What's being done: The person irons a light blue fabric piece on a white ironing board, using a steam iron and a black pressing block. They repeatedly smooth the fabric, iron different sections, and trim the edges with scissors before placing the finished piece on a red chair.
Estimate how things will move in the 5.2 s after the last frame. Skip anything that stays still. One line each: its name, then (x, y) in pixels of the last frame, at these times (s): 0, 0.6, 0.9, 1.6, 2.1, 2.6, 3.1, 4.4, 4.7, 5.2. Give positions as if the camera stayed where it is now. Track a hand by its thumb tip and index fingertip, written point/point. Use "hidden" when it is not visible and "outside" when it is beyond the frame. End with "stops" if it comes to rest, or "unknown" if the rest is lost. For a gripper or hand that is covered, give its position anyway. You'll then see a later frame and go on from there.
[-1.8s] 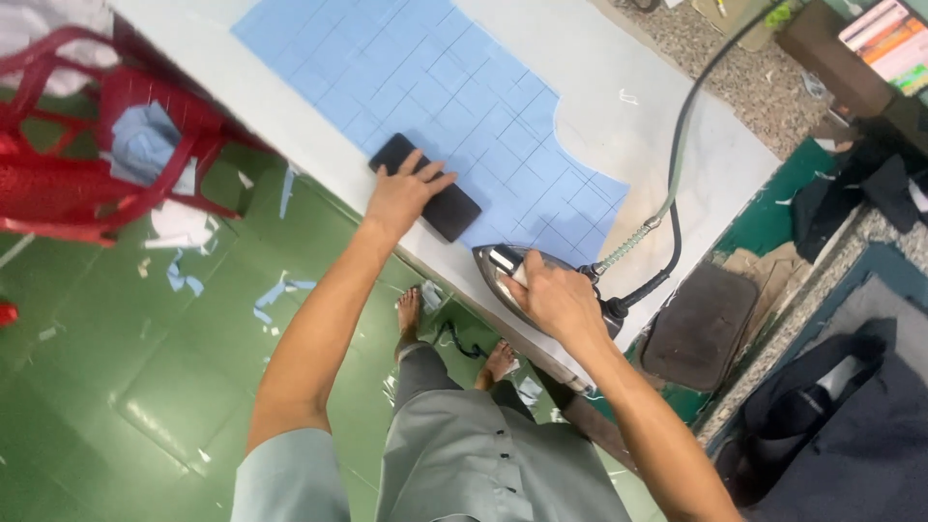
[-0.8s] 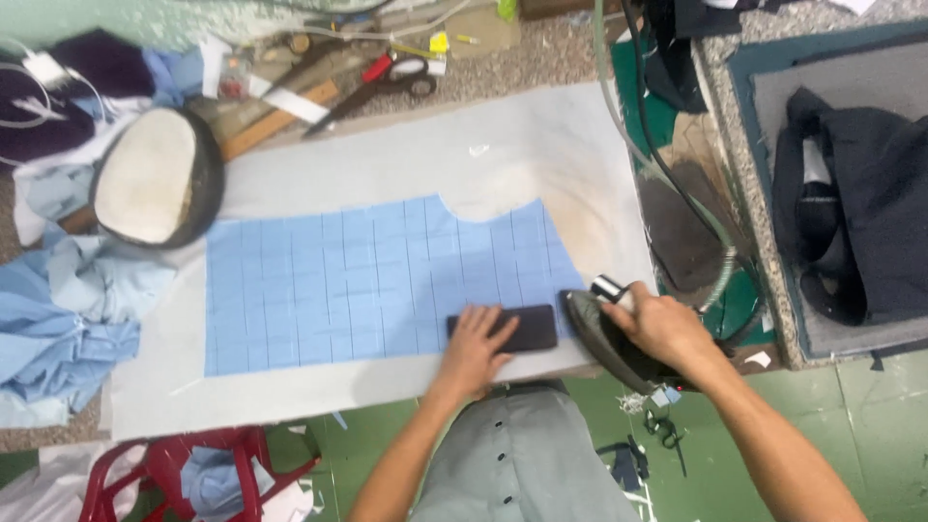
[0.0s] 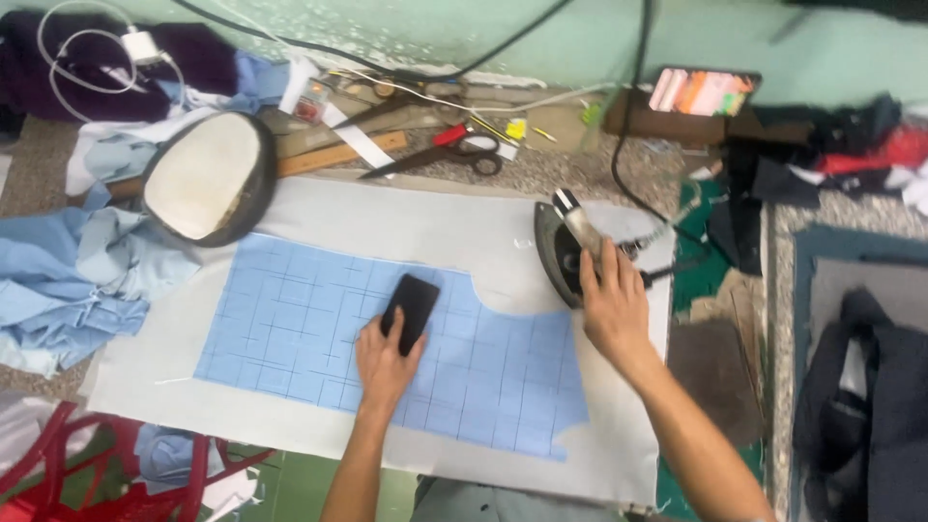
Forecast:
black pressing block: (409, 312) (401, 306) (398, 307) (394, 325) stops
large black tailor scissors: (439, 155) (442, 156) (408, 179) (277, 404) (112, 480) (87, 483) (61, 496) outside outside outside
left hand: (425, 338)/(405, 311) (414, 323)/(392, 305) (414, 325)/(387, 304) (238, 361)/(233, 327) (163, 379)/(161, 352) (165, 383)/(162, 355) (173, 382)/(169, 352) (489, 480)/(498, 426) (489, 479)/(499, 425) (435, 409)/(426, 362)
right hand: (586, 289)/(587, 250) (481, 161)/(475, 143) (460, 195)/(449, 168) (323, 445)/(337, 427) (154, 521)/(180, 516) (146, 517)/(178, 519) (150, 509)/(170, 517) outside outside outside

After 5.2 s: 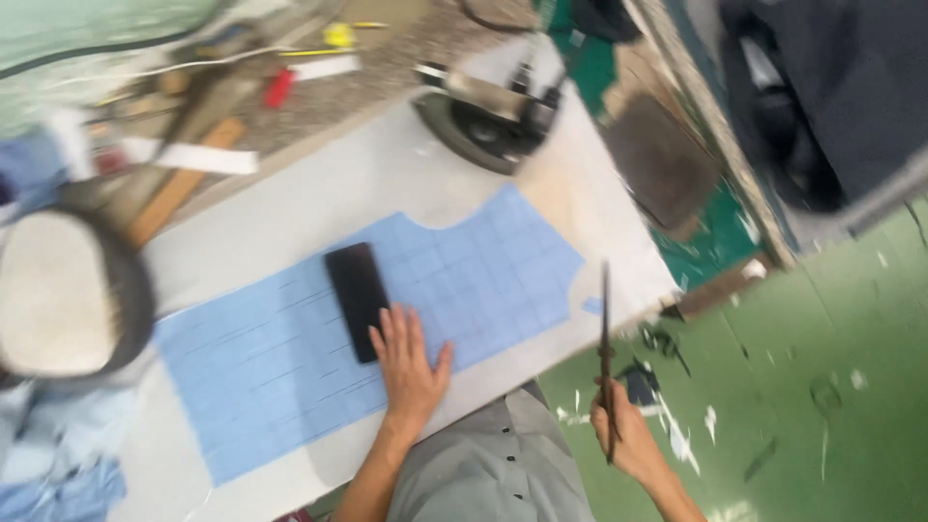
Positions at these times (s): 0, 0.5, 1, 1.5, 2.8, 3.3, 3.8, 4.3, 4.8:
light blue checked fabric piece: (370, 334) (370, 334) (370, 334) (370, 334) outside outside outside outside outside
steam iron: (486, 119) (486, 119) (506, 101) (516, 89) stops
black pressing block: (360, 300) (367, 307) (389, 244) (352, 166) stops
large black tailor scissors: (606, 362) (368, 199) (345, 156) stops
left hand: (450, 345)/(413, 311) (402, 338)/(365, 311) (381, 291)/(382, 251) (382, 257)/(372, 234) outside outside outside outside outside
right hand: (592, 406)/(590, 383) (432, 217)/(412, 199) (504, 70)/(494, 47) (505, 164)/(500, 136) (378, 481)/(359, 502) outside outside outside outside

